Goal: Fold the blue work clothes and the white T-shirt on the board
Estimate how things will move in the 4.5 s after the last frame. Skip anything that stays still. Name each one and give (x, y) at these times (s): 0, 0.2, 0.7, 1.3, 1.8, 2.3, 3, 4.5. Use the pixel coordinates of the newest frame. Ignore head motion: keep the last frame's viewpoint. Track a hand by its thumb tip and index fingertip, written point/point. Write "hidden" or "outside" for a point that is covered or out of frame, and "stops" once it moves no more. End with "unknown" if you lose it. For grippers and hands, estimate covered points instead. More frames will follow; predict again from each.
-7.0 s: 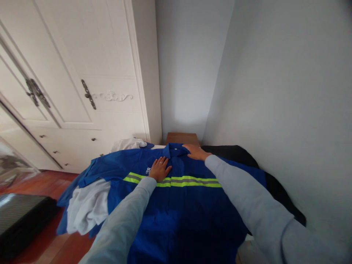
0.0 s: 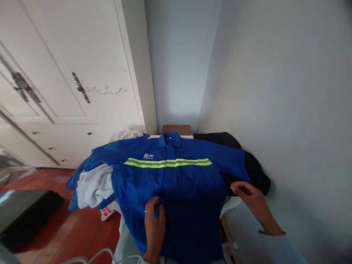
left hand: (160, 204)/(158, 198) (165, 203)/(165, 198) (174, 199)/(174, 194) (177, 212)/(178, 207) (184, 216)/(186, 211) (191, 219)/(195, 214) (198, 178)/(197, 169) (96, 156)/(90, 159)
right hand: (232, 186)/(232, 187) (241, 172)/(240, 172) (237, 157)/(239, 153) (199, 140)/(203, 133) (213, 172)/(205, 159) (198, 174)/(194, 168) (200, 154)/(200, 148) (204, 177)/(201, 167)

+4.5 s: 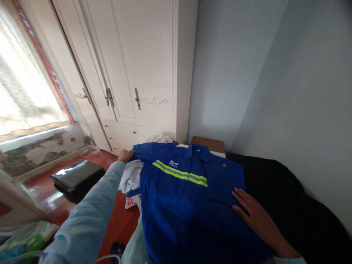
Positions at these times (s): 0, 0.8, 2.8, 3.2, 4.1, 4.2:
left hand: (135, 150)/(131, 151) (160, 169)/(163, 159) (149, 168)/(152, 163) (149, 168)/(153, 163) (151, 170)/(153, 165) (149, 170)/(151, 163)

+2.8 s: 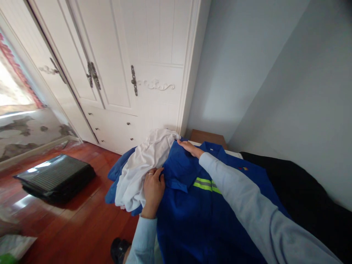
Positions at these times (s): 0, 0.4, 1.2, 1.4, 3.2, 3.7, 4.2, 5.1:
blue work jacket with reflective stripe: (205, 211) (209, 213) (208, 210) (210, 213) (210, 212) (212, 216) (225, 229) (245, 255)
left hand: (161, 175)/(163, 168) (161, 176)/(163, 167) (163, 178)/(165, 170) (161, 178)/(162, 169) (159, 245)/(159, 256) outside/(166, 260) (163, 248)/(161, 245) unknown

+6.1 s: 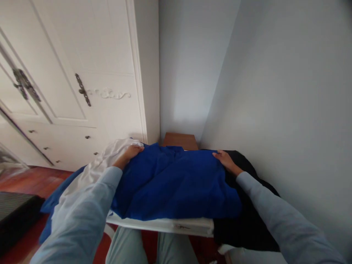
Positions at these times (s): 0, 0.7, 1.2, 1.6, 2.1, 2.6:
left hand: (146, 147)/(143, 151) (159, 162)/(164, 158) (153, 142)/(150, 141) (150, 148)/(153, 141) (149, 141)/(148, 135) (125, 173)/(123, 169)
right hand: (211, 153)/(215, 156) (191, 161)/(188, 156) (195, 153)/(193, 152) (185, 152)/(185, 151) (188, 145)/(187, 145) (218, 168)/(219, 164)

